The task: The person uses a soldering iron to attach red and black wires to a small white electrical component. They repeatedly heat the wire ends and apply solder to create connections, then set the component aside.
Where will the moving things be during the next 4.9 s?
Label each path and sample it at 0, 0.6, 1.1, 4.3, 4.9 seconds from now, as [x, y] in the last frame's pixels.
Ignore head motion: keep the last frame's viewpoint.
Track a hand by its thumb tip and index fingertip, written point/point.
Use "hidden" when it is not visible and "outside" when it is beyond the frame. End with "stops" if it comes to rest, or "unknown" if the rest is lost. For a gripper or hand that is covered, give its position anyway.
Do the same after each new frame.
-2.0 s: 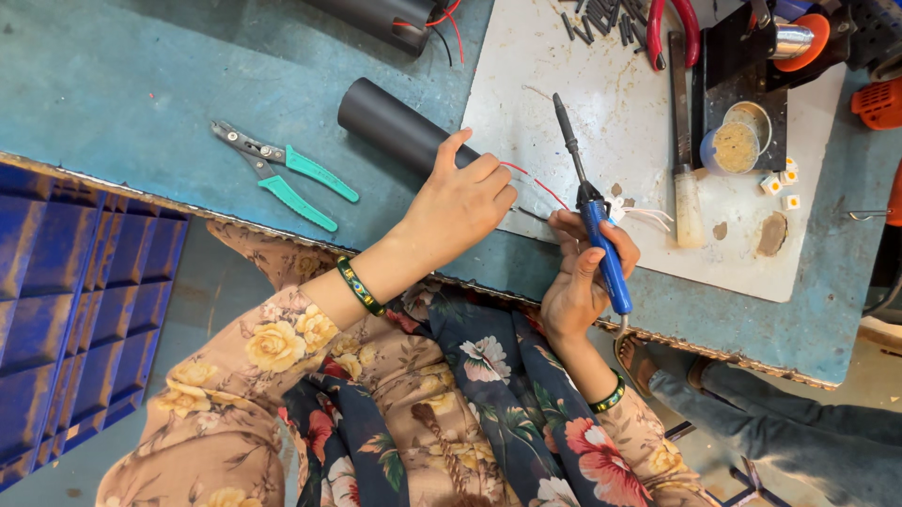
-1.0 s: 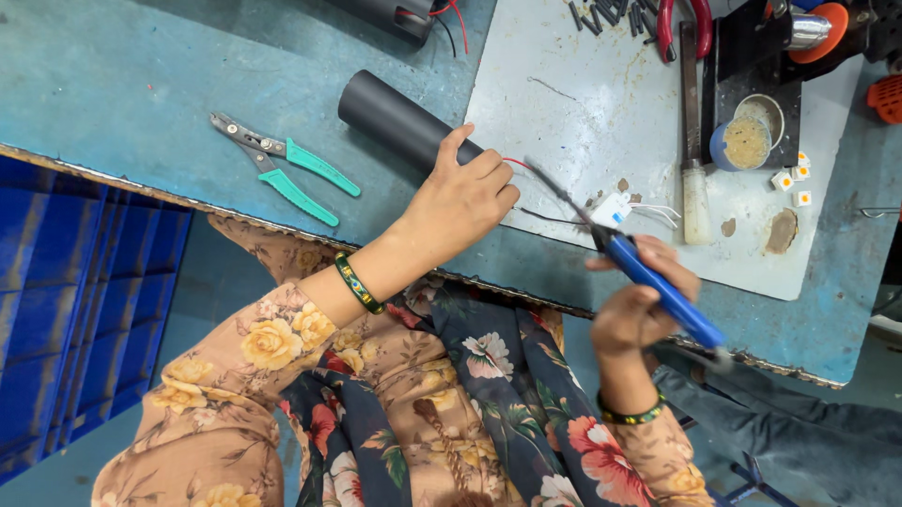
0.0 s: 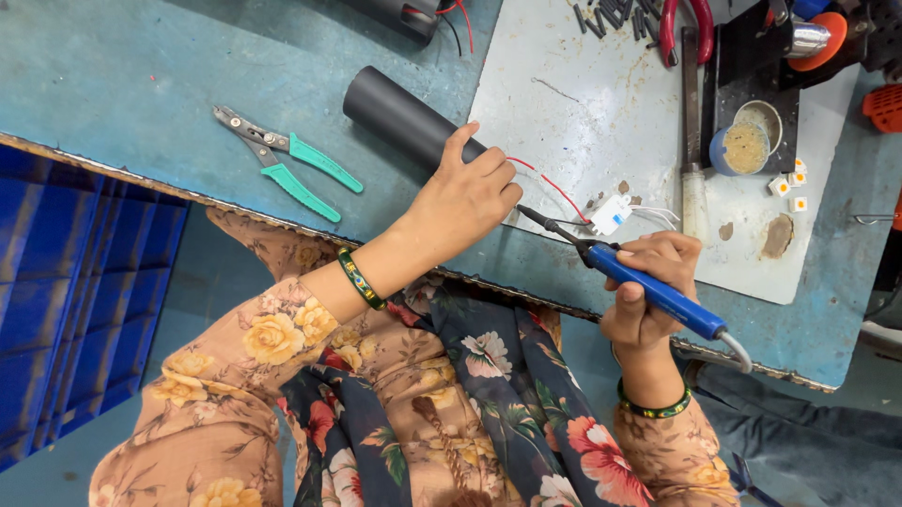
blue soldering iron: [609, 262] [605, 262] [605, 262] hidden outside
black cylindrical tube with wires: [414, 125] [413, 126] [413, 126] [456, 85] [456, 85]
left hand: [501, 199]/[498, 201] [500, 197]/[496, 200] [499, 198]/[497, 200] [520, 196]/[523, 187] [525, 192]/[525, 179]
right hand: [628, 286]/[626, 256] [624, 286]/[624, 256] [626, 284]/[623, 255] outside outside

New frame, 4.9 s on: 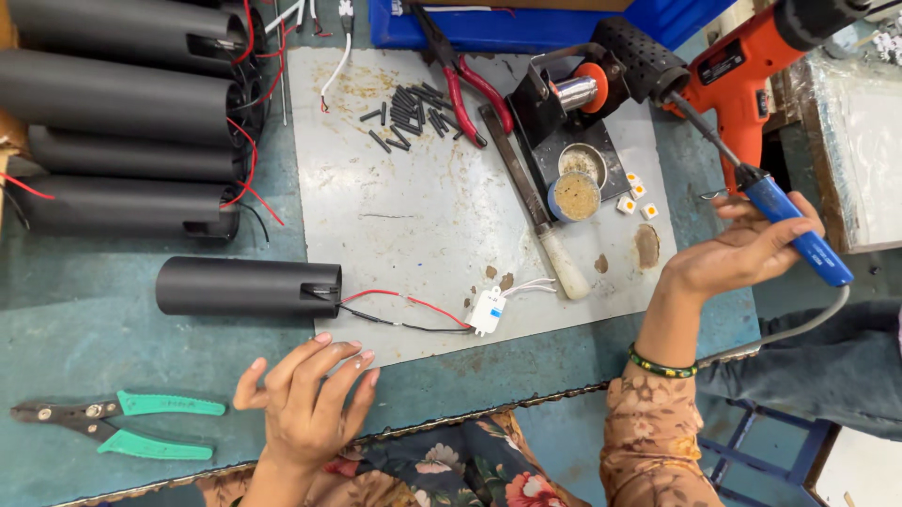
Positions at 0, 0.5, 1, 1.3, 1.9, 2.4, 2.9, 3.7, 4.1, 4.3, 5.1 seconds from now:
blue soldering iron: [764, 193] [677, 114] [664, 130] [664, 130] [664, 130] [664, 130] [664, 130] [664, 130] [664, 130] [664, 130] hidden
black cylindrical tube with wires: [249, 287] [249, 287] [257, 309] [264, 299] [342, 399] [343, 404] [273, 344] [224, 281] [227, 280] [222, 283] [238, 311]
small white electrical component with wires: [486, 310] [486, 310] [482, 304] [502, 284] [543, 278] [545, 281] [510, 277] [484, 279] [483, 292] [483, 297] [481, 320]
left hand: [373, 367]/[364, 359] [366, 362]/[358, 357] [332, 370]/[317, 301] [321, 342]/[313, 278] [349, 421]/[352, 355] [347, 424]/[358, 363] [338, 384]/[318, 318] [361, 329]/[359, 303] [358, 304]/[358, 300] [349, 305]/[355, 306] [360, 342]/[368, 338]
right hand: [808, 230]/[785, 194] [703, 134]/[695, 122] [484, 335]/[472, 297] [506, 306]/[485, 276] [554, 262]/[504, 277] [556, 263]/[506, 282] [512, 272]/[481, 277] [443, 299]/[444, 281] [431, 303]/[434, 288] [432, 302]/[431, 290] [439, 334]/[431, 333]

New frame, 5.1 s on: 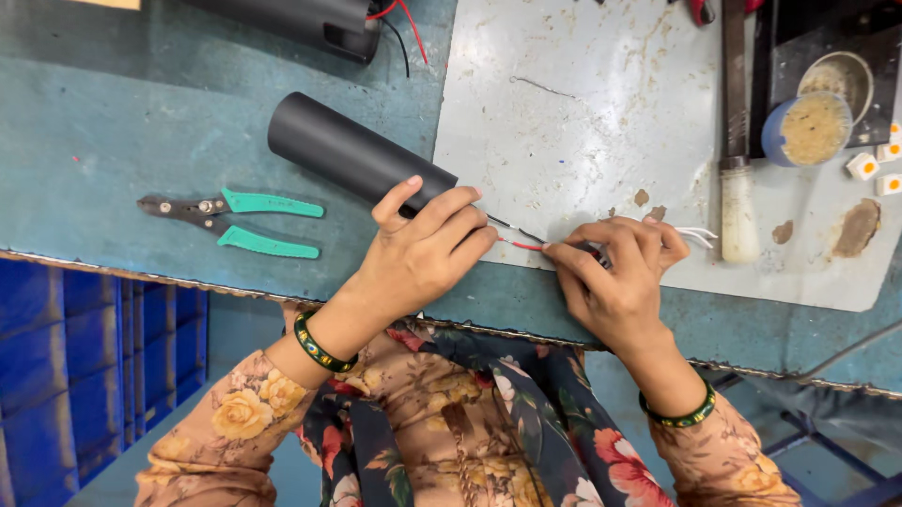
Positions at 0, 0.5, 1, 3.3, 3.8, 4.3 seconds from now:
black cylindrical tube with wires: [361, 156] [358, 161] [360, 162] [385, 151] stops
small white electrical component with wires: [606, 251] [615, 223] [626, 222] [610, 243] [615, 252] [630, 256]
right hand: [558, 254]/[553, 251] [558, 243]/[567, 212] [536, 253]/[528, 248] [536, 266]/[530, 267] [533, 277]/[528, 278] [538, 278]/[536, 276]

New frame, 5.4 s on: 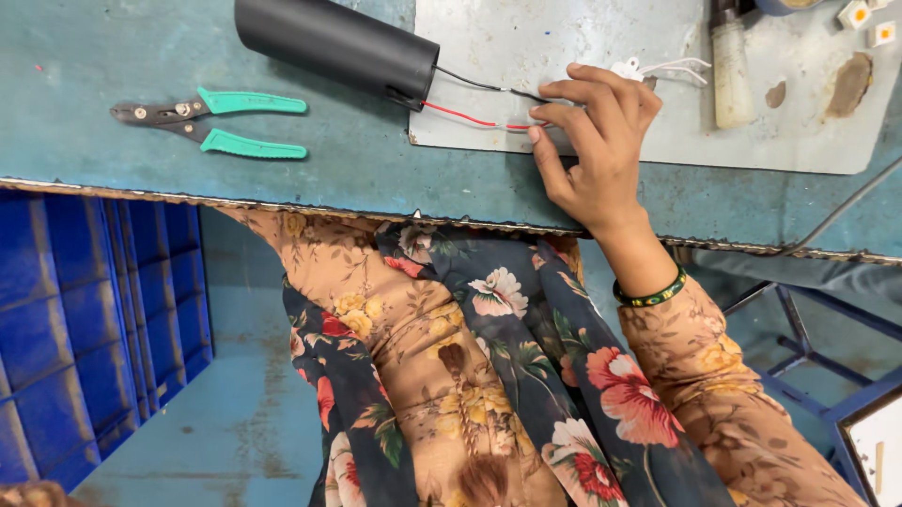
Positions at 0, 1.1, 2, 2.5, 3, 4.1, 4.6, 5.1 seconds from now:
black cylindrical tube with wires: [337, 45] [337, 45] [338, 42] [342, 68] [342, 78] [338, 80] [340, 69] [336, 90]
small white electrical component with wires: [624, 76] [621, 80] [619, 77] [610, 80] [614, 89] [615, 76] [615, 91] [616, 94]
left hand: [392, 280]/[381, 256] [429, 275]/[417, 243] [467, 121]/[466, 120] [469, 129]/[467, 132] [470, 134]/[467, 139] [477, 132]/[470, 132] [477, 119]/[480, 114] [481, 127]/[482, 124]
right hand: [535, 130]/[539, 117] [532, 128]/[540, 116] [528, 133]/[531, 128] [518, 145]/[521, 136] [516, 151]/[526, 148] [529, 123]/[531, 106] [535, 128]/[542, 122] [524, 141]/[534, 140]

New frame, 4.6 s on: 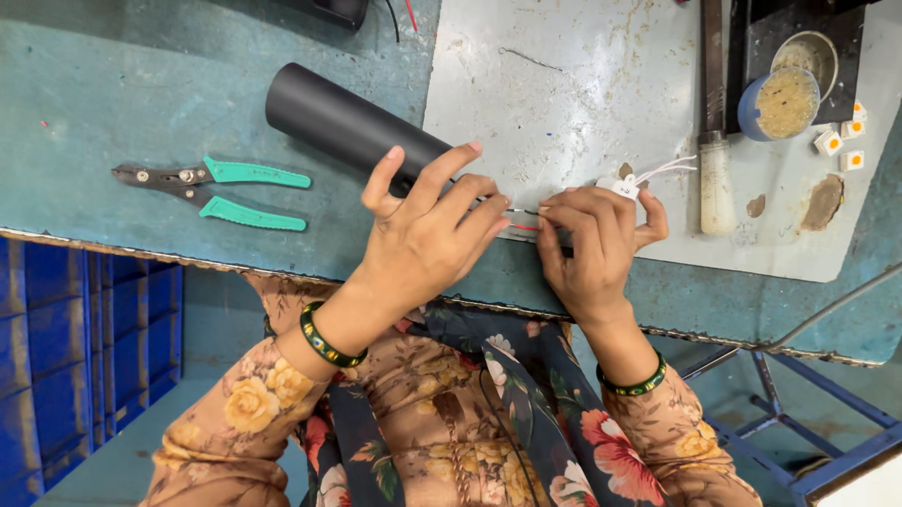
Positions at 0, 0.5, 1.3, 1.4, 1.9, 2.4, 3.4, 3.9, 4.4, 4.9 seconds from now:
black cylindrical tube with wires: [359, 127] [357, 146] [361, 144] [361, 145] [366, 148] [365, 152] [359, 159] [359, 157] [384, 146] [364, 131]
small white electrical component with wires: [617, 193] [617, 195] [625, 199] [625, 199] [632, 196] [632, 196] [626, 190] [630, 177] [640, 174] [640, 174]
left hand: [491, 209]/[494, 204] [493, 214]/[494, 213] [492, 206]/[498, 206] [490, 206]/[498, 203] [499, 209]/[501, 212] [503, 213]/[502, 211] [498, 216]/[495, 217] [491, 211]/[496, 212] [513, 202]/[514, 199] [488, 195]/[498, 189]
right hand: [541, 212]/[548, 211] [530, 221]/[540, 225] [537, 216]/[533, 218] [537, 217]/[531, 219] [527, 222]/[535, 221] [531, 224]/[540, 221] [525, 232]/[538, 227] [531, 221]/[541, 220] outside outside

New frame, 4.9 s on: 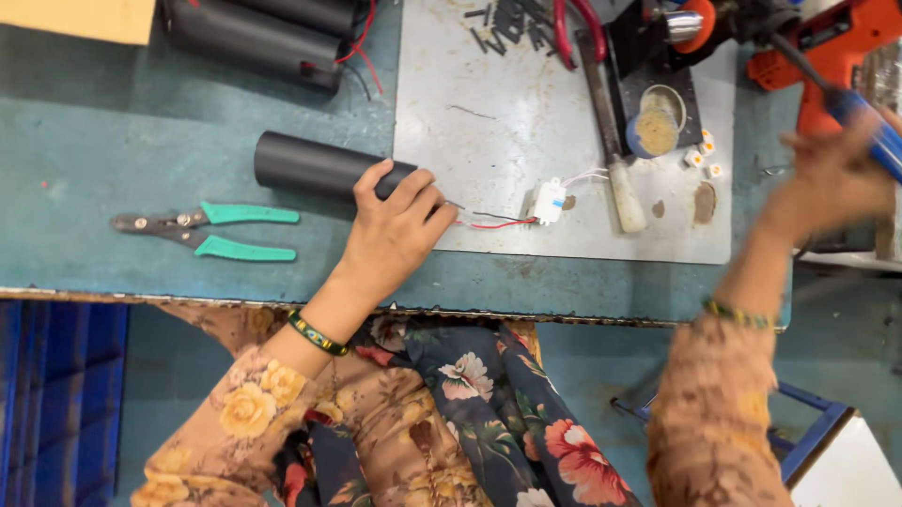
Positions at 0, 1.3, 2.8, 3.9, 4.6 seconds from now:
blue soldering iron: [850, 108] [560, 276] [563, 262] [590, 265] [585, 261]
black cylindrical tube with wires: [338, 169] [333, 162] [336, 160] [324, 156] [320, 152]
left hand: [440, 220]/[447, 215] [438, 206]/[437, 214] [438, 202]/[442, 209] [431, 198]/[435, 204] [427, 192]/[430, 195]
right hand: [859, 129]/[860, 130] [571, 289]/[599, 271] [580, 274]/[604, 250] [622, 282]/[649, 255] [615, 275]/[641, 250]

